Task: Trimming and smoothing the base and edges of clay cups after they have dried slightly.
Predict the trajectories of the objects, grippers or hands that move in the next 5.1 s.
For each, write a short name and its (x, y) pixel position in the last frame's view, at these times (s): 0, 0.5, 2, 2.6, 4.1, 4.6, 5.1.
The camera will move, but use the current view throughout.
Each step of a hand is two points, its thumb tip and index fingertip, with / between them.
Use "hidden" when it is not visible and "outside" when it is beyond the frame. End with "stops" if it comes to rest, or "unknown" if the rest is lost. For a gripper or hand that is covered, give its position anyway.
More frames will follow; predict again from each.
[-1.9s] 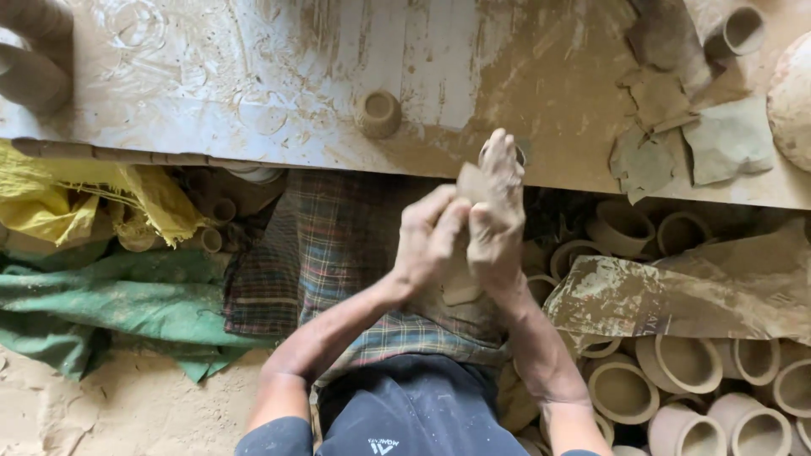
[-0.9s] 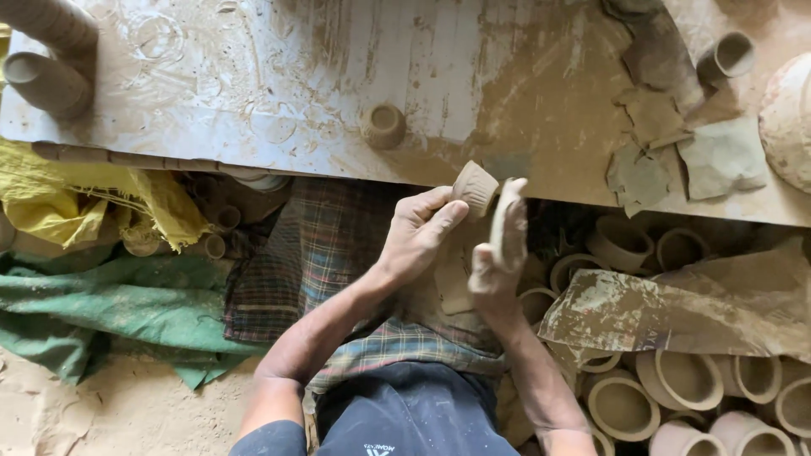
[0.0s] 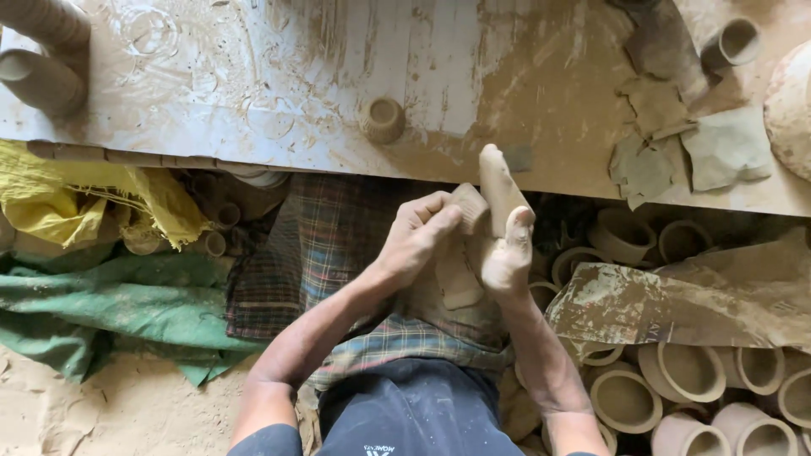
small ribbed clay cup: (469, 206) (477, 189) (488, 225) (490, 224) (476, 196) (492, 201) (489, 186)
clay-coated sanding pad: (503, 196) (494, 227) (514, 203) (522, 190) (524, 189) (523, 202) (521, 192)
left hand: (459, 215)/(473, 213) (474, 221)/(482, 203) (483, 255)/(481, 247) (480, 252)/(493, 233) (462, 212)/(473, 212) (490, 227)/(491, 210) (498, 223)/(494, 212)
right hand: (532, 214)/(517, 184) (475, 254)/(502, 197) (512, 241)/(505, 191) (543, 206)/(520, 166) (540, 220)/(541, 183) (516, 232)/(528, 165) (520, 225)/(527, 162)

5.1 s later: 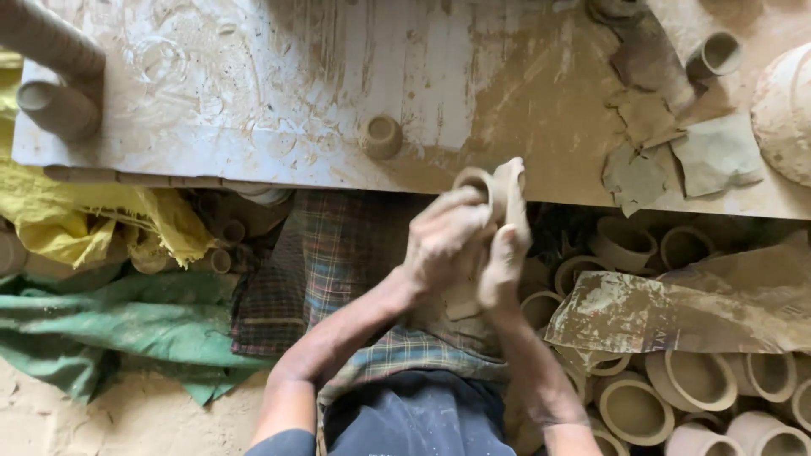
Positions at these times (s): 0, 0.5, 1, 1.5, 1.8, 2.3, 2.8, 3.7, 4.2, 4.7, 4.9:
small ribbed clay cup: (480, 191) (472, 191) (466, 176) (476, 195) (483, 202) (480, 226) (464, 215) (478, 201) (479, 177) (469, 211) (466, 210)
clay-coated sanding pad: (511, 196) (502, 216) (497, 198) (503, 221) (509, 201) (492, 194) (507, 224) (504, 215) (501, 212) (511, 228) (514, 238)
left hand: (490, 227)/(486, 216) (448, 196)/(468, 197) (462, 199)/(468, 192) (463, 198)/(478, 196) (474, 223)/(477, 211) (460, 238)/(471, 233) (436, 208)/(462, 205) (481, 232)/(488, 223) (484, 251)/(497, 234) (446, 199)/(468, 200) (442, 198)/(463, 197)
right hand: (510, 228)/(516, 168) (497, 241)/(515, 186) (466, 233)/(482, 184) (483, 246)/(518, 189) (488, 236)/(492, 177) (530, 198)/(491, 165) (539, 229)/(514, 192) (541, 214)/(502, 182) (534, 210)/(497, 183) (552, 223)/(519, 194) (554, 235)/(521, 203)

